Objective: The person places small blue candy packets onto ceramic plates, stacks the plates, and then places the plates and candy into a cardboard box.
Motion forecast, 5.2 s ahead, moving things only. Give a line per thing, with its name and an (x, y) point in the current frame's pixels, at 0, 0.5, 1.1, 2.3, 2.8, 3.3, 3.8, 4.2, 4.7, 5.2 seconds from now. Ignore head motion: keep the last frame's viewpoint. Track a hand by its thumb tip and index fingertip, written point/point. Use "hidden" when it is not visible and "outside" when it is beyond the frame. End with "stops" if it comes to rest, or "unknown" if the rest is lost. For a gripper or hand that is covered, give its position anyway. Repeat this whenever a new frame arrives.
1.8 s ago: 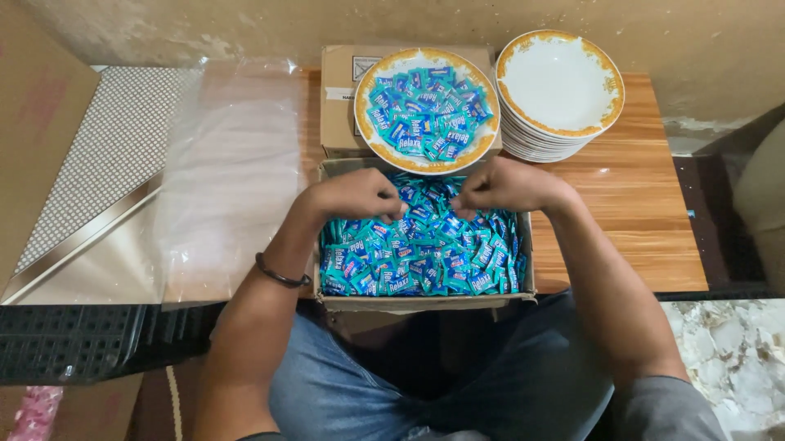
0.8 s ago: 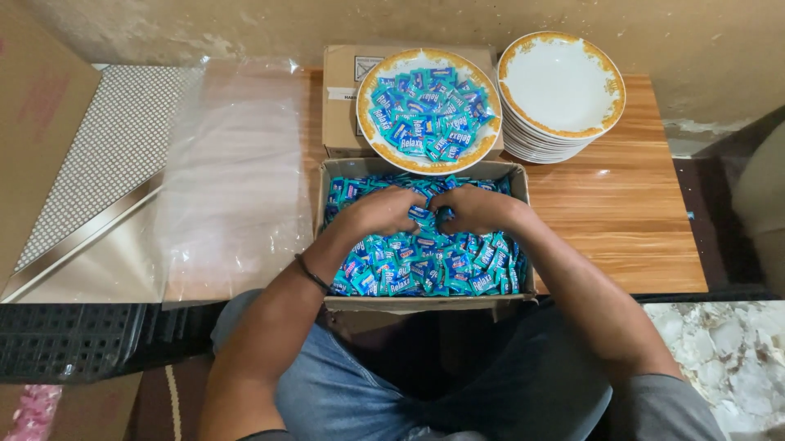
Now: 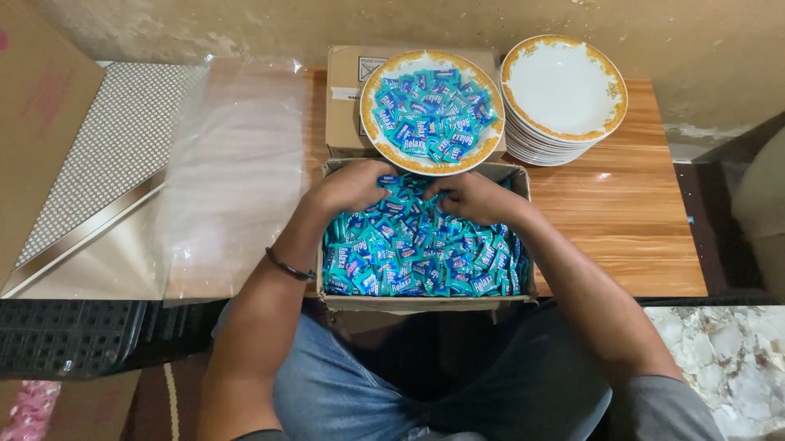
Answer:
small bunch of blue candy packets: hidden (443, 196) (466, 140) hidden hidden hidden hidden hidden hidden hidden
small bunch of blue candy packets: (388, 181) (383, 180) (385, 182) (399, 135) hidden hidden hidden hidden hidden hidden
left hand: (387, 192)/(391, 178) (381, 182)/(382, 187) (382, 189)/(374, 194) (385, 143)/(407, 114) (381, 138)/(388, 110) (408, 160)/(415, 137) (411, 163)/(412, 137) (412, 163)/(404, 134) (373, 134)/(369, 132) (349, 162)/(363, 166)
right hand: (443, 206)/(428, 200) (444, 207)/(435, 199) (475, 143)/(466, 129) (449, 158)/(450, 133) (451, 157)/(450, 133) (442, 168)/(440, 140) (444, 164)/(445, 138) (444, 163)/(444, 136) (459, 162)/(459, 152) (448, 216)/(459, 216)

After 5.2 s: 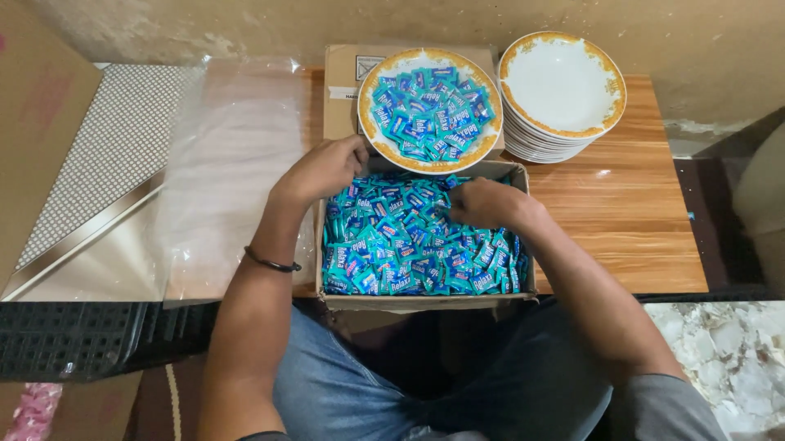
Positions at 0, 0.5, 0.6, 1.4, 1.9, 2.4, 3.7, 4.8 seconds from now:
small bunch of blue candy packets: hidden hidden hidden (442, 205) (444, 169) (469, 126) hidden hidden
small bunch of blue candy packets: hidden hidden hidden (390, 184) (372, 184) (373, 185) (373, 182) (401, 130)
left hand: (349, 160)/(363, 164) (400, 205)/(393, 182) (403, 207)/(397, 182) (386, 189)/(376, 194) (368, 183)/(362, 186) (369, 188)/(364, 189) (386, 177)/(388, 176) (411, 155)/(402, 128)
right hand: (448, 215)/(460, 215) (453, 209)/(445, 181) (450, 207)/(443, 182) (442, 216)/(434, 211) (453, 173)/(435, 155) (474, 135)/(473, 106) (458, 154)/(457, 128) (457, 157)/(457, 129)

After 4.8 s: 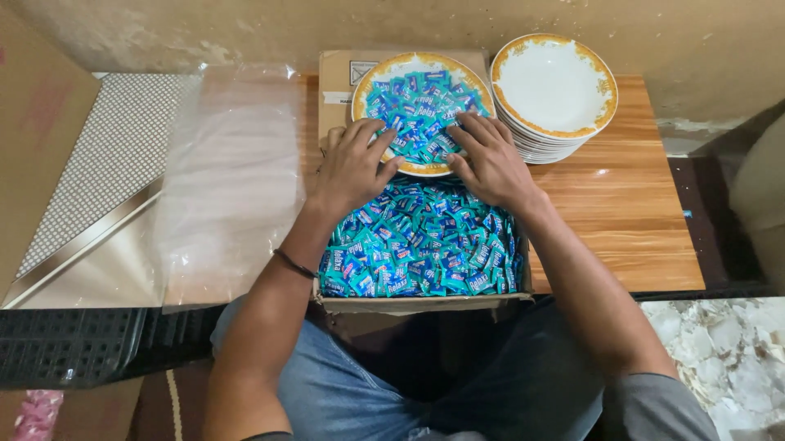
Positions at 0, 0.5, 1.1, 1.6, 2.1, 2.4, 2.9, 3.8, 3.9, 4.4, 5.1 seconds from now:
small bunch of blue candy packets: hidden hidden hidden hidden hidden hidden hidden (460, 197) (461, 197) (470, 143) (437, 134)
left hand: (402, 156)/(394, 129) (406, 163)/(387, 121) (368, 136)/(385, 115) (363, 190)/(353, 195) (388, 224)/(378, 196) (393, 240)/(382, 212) (388, 210)/(389, 202) (383, 188)/(388, 181) (384, 189)/(388, 182) (376, 187)/(373, 189) (374, 191)/(367, 193)
right hand: (448, 157)/(448, 129) (445, 156)/(451, 127) (461, 145)/(459, 130) (464, 205)/(481, 221) (434, 219)/(437, 198) (438, 226)/(426, 202) (445, 205)/(432, 198) (462, 195)/(446, 206) (461, 195)/(446, 205) (476, 152)/(459, 121) (459, 156)/(440, 139)

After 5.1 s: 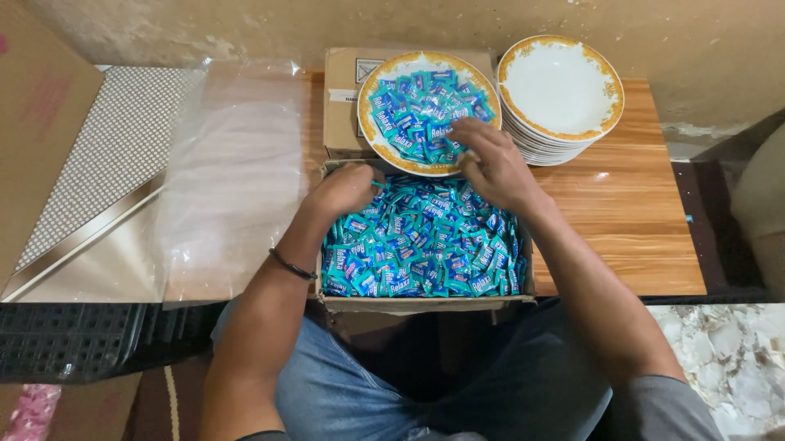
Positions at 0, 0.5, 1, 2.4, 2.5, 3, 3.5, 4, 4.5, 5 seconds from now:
small bunch of blue candy packets: (377, 186) (377, 187) (402, 127) hidden hidden hidden hidden hidden hidden hidden
small bunch of blue candy packets: hidden hidden hidden hidden hidden hidden hidden (450, 201) (458, 194) (463, 138)
left hand: (379, 188)/(371, 190) (388, 203)/(386, 201) (409, 126)/(406, 99) (383, 188)/(375, 188) (397, 212)/(385, 191) (410, 237)/(406, 191) (404, 210)/(399, 204) (380, 197)/(378, 192) (375, 194)/(377, 195) (395, 210)/(393, 204)
right hand: (466, 155)/(447, 137) (443, 156)/(450, 128) (446, 154)/(452, 127) (458, 211)/(462, 194) (445, 221)/(456, 200) (430, 231)/(422, 208) (446, 214)/(433, 207) (451, 211)/(444, 208) (454, 203)/(440, 197) (474, 148)/(460, 136)

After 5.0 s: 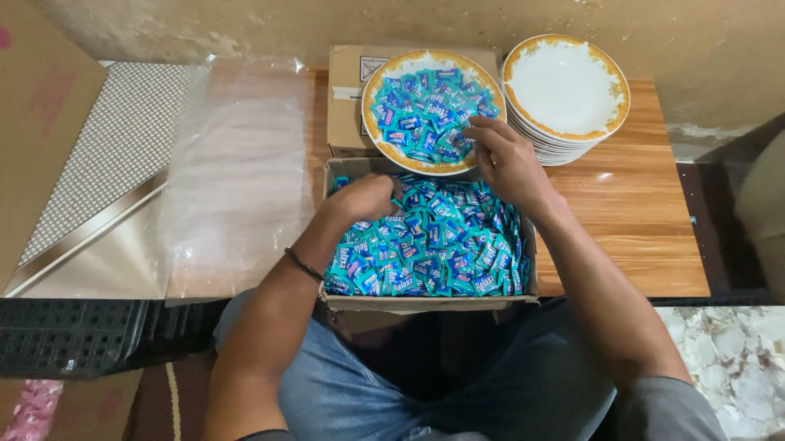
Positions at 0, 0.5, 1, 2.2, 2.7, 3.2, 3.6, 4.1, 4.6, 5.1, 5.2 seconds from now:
gold-rimmed plate of candy: (434, 113) (434, 113) (434, 113) (434, 114) (433, 113) (434, 94) (436, 94) (438, 100) (446, 94) (432, 79) (433, 76)
clear plastic bag: hidden hidden hidden hidden hidden (442, 91) (442, 90) (440, 103) (443, 109) (431, 98) (431, 95)
small bunch of blue candy packets: (396, 201) (391, 189) (423, 172) hidden hidden hidden hidden hidden hidden hidden hidden
left hand: (397, 209)/(395, 203) (392, 201)/(396, 199) (425, 165)/(430, 154) (394, 132)/(389, 104) (353, 103)/(351, 86) (372, 115)/(369, 99) (386, 140)/(376, 117) (368, 124)/(361, 119) (378, 155)/(376, 170) (372, 152)/(371, 167) (381, 149)/(374, 167)
right hand: (478, 147)/(463, 135) (454, 161)/(452, 146) (452, 163)/(451, 145) (483, 139)/(481, 114) (491, 139)/(488, 133) (470, 139)/(474, 137) (476, 138)/(476, 136) (472, 140)/(478, 143) (443, 144)/(446, 140) (462, 125)/(466, 126) (457, 123)/(461, 121)

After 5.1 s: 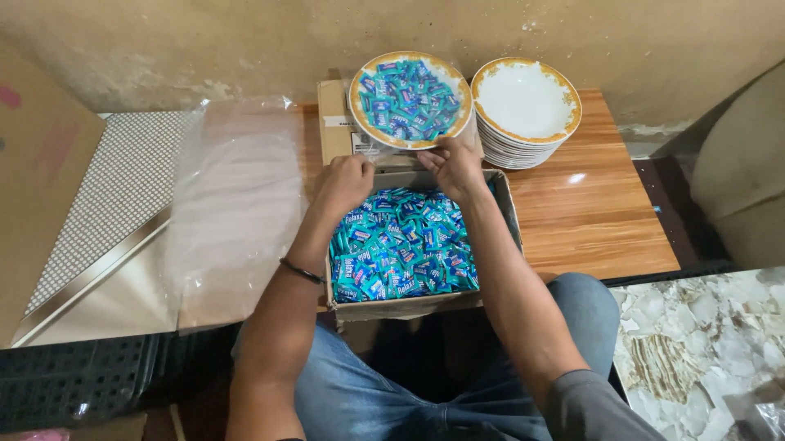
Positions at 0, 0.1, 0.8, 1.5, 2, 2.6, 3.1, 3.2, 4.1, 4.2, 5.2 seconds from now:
gold-rimmed plate of candy: (410, 100) (410, 98) (418, 87) (412, 94) (420, 114) (416, 103) (411, 101) stops
clear plastic bag: (411, 115) (411, 113) (410, 111) (411, 121) (412, 130) (413, 133) (408, 138) (408, 138) (414, 138) stops
left hand: (364, 164)/(364, 180) (372, 162)/(366, 179) (367, 180)/(359, 201) (358, 180)/(350, 189) (358, 195)/(349, 207) (358, 219)/(345, 227) (358, 242)/(347, 247) (354, 243)/(346, 249) (371, 241)/(357, 229) (368, 227)/(352, 216) (368, 169)/(358, 170)
right hand: (441, 137)/(444, 139) (436, 137)/(439, 135) (431, 130)/(447, 124) (424, 161)/(435, 138) (440, 149)/(444, 151) (437, 149)/(435, 154) (438, 147)/(441, 148) (438, 146)/(438, 148) (423, 263)/(412, 264) (454, 268)/(449, 288) (470, 159)/(470, 169)

